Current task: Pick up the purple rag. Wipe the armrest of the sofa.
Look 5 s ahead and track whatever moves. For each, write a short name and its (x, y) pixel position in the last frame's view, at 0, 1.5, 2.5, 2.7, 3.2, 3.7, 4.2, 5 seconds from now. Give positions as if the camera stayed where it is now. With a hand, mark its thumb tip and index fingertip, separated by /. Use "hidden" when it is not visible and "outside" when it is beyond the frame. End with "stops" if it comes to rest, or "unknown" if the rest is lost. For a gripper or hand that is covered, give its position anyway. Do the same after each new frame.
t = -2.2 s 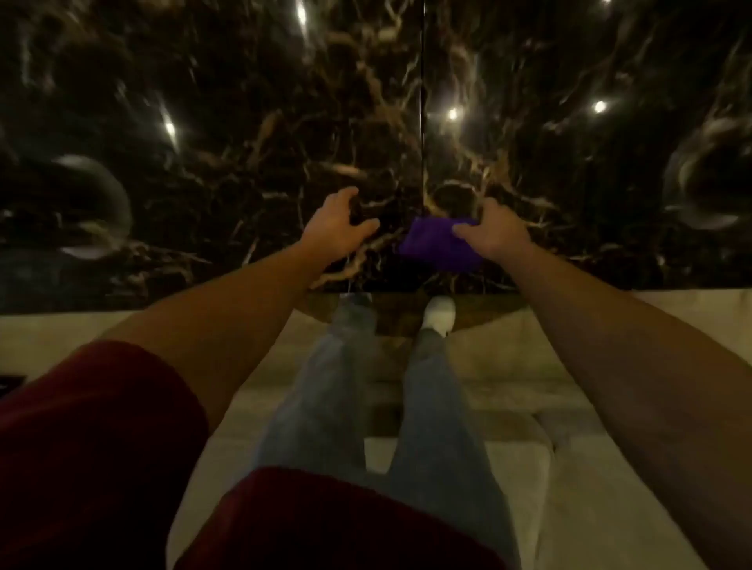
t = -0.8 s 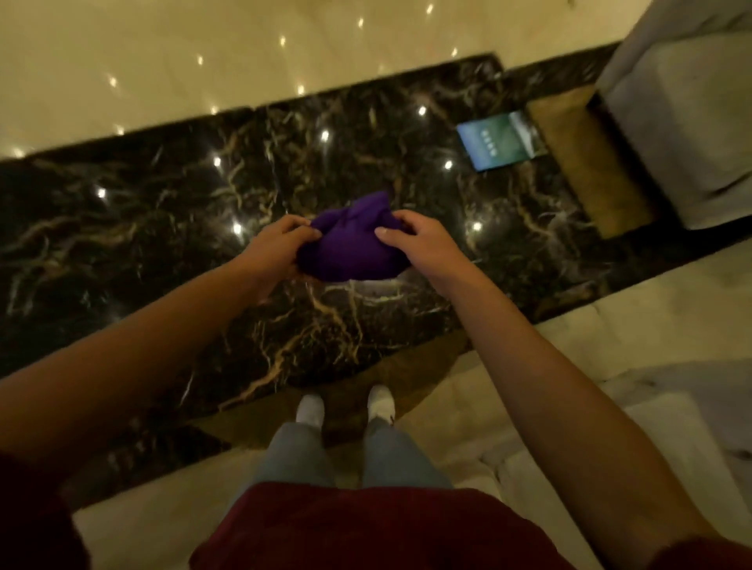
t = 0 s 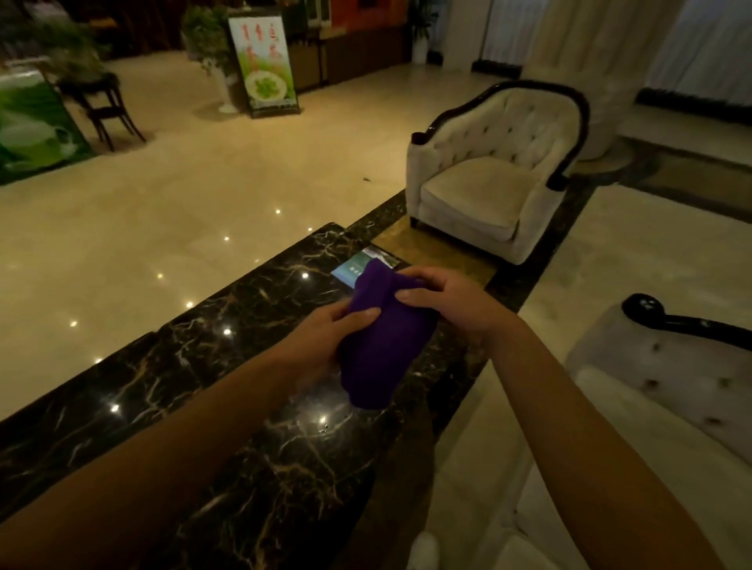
purple rag: (383, 335) (649, 287) (646, 280) (635, 288) (664, 305) (653, 299) (725, 315) outside
left hand: (377, 314)/(382, 301) (645, 271)/(648, 273) (618, 315)/(617, 301) (609, 319)/(609, 307) (623, 321)/(620, 303) (620, 321)/(626, 304) (654, 312)/(648, 295) (666, 311)/(651, 317)
right hand: (395, 292)/(389, 276) (660, 267)/(646, 279) (642, 282)/(656, 276) (631, 292)/(640, 286) (663, 305)/(672, 310) (655, 300)/(655, 297) (726, 316)/(730, 317) outside

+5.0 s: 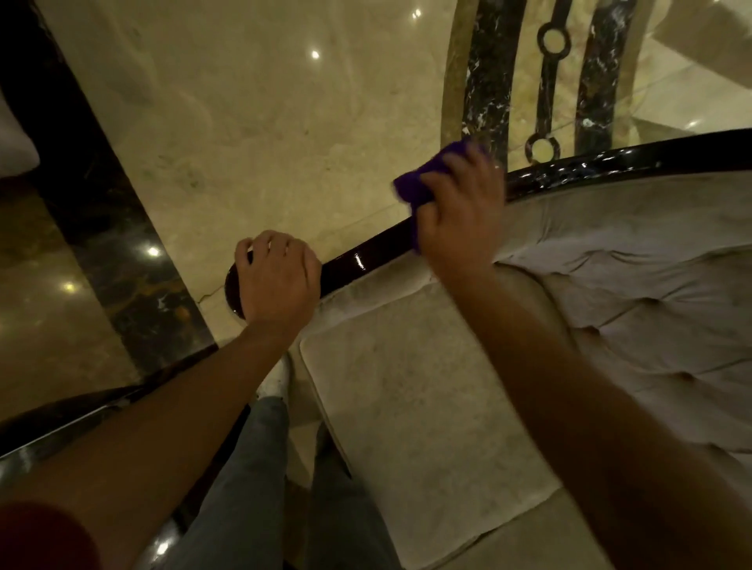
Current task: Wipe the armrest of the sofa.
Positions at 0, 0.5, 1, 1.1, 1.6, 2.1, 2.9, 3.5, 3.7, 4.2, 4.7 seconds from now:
purple rag: (430, 185) (484, 166) (430, 193) (465, 176) (446, 183) (523, 151) (654, 135) outside outside outside outside
left hand: (302, 254)/(295, 263) (298, 251)/(285, 265) (297, 251)/(289, 268) (298, 250)/(289, 265) (353, 225)/(358, 240) (476, 170)/(469, 184) (567, 192)/(543, 158) (659, 176)/(622, 151) (679, 170)/(634, 143) outside/(723, 130) outside/(718, 137)
right hand: (430, 203)/(433, 185) (502, 172)/(500, 167) (435, 191)/(439, 179) (472, 170)/(476, 163) (456, 174)/(456, 169) (525, 156)/(523, 153) (684, 116)/(674, 127) outside outside outside outside

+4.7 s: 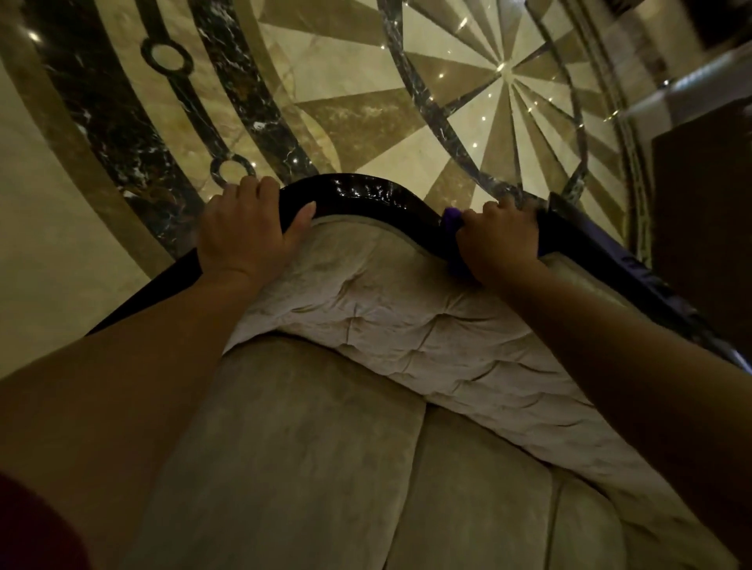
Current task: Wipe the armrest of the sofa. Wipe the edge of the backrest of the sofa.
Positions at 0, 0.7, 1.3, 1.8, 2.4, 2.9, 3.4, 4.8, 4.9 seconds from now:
purple rag: (455, 235) (430, 212) (309, 172) (198, 233) (160, 331) outside outside outside outside
left hand: (311, 200)/(265, 197) (304, 199)/(263, 199) (243, 254)/(218, 233) (32, 467)/outside (13, 487)/outside (56, 510)/(3, 440) outside outside outside
right hand: (466, 222)/(479, 223) (436, 216)/(443, 204) (319, 162)/(331, 166) (146, 268)/(168, 265) (68, 335)/(122, 363) outside outside outside outside

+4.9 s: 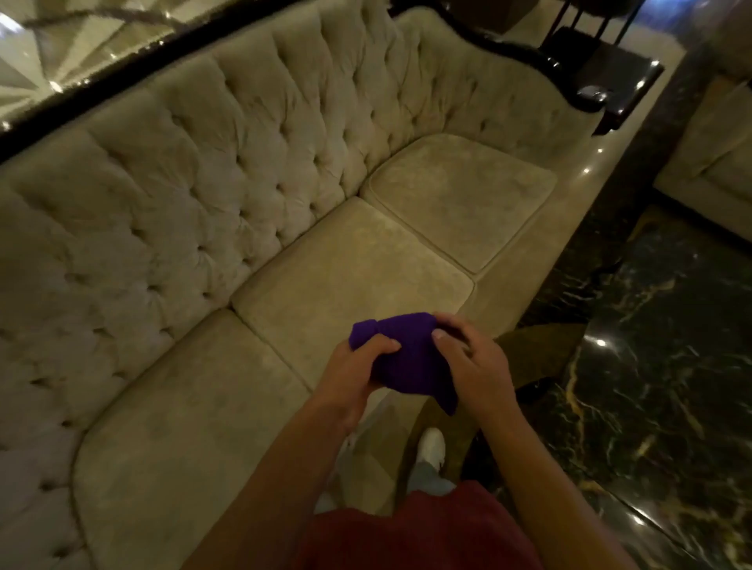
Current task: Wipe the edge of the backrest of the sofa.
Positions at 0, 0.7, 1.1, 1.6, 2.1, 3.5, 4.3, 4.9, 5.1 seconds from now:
purple rag: (408, 355) (562, 238) (604, 160) (630, 108) (658, 60) (624, 54) (586, 83) (578, 80) (574, 78)
left hand: (397, 347)/(403, 334) (559, 230)/(547, 230) (599, 155)/(596, 153) (626, 83)/(635, 98) (654, 37)/(642, 58) (568, 70)/(574, 77) (525, 76)/(509, 83) (511, 77)/(496, 86) (507, 75)/(495, 83)
right hand: (439, 329)/(434, 311) (601, 233)/(582, 236) (624, 151)/(618, 168) (645, 98)/(643, 96) (670, 33)/(657, 43) (624, 46)/(622, 49) (587, 77)/(585, 80) (565, 82)/(575, 75) (559, 80)/(570, 71)

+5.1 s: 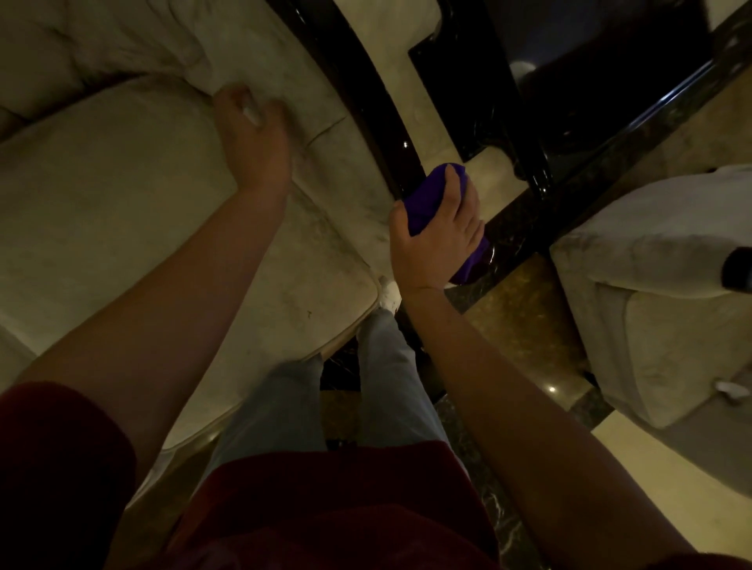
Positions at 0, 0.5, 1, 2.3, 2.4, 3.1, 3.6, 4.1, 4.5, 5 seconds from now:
purple rag: (437, 212) (399, 122) outside outside outside outside hidden hidden hidden hidden
left hand: (274, 103)/(250, 93) (265, 63)/(205, 16) (268, 71)/(215, 22) outside outside outside outside outside unknown
right hand: (400, 202)/(449, 172) (358, 121)/(409, 71) (275, 0)/outside outside outside outside unknown

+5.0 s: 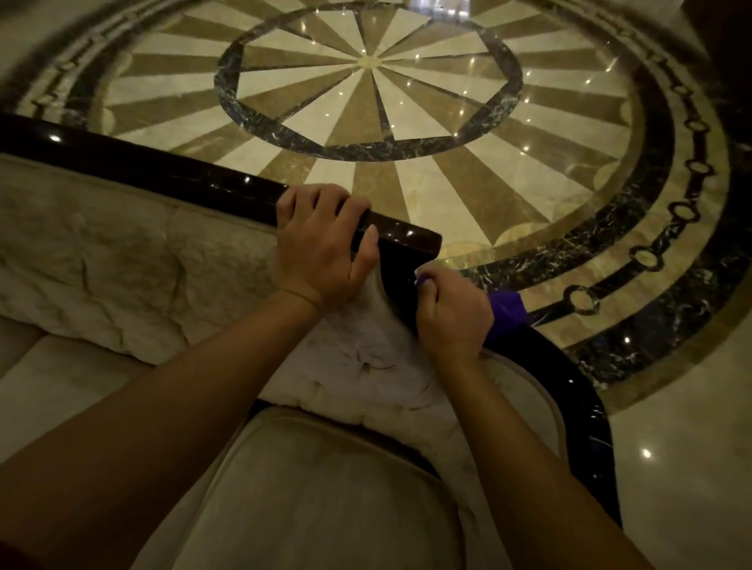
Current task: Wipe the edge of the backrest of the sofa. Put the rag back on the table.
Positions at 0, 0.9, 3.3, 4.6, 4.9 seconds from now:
purple rag: (499, 311) (492, 316) hidden hidden outside

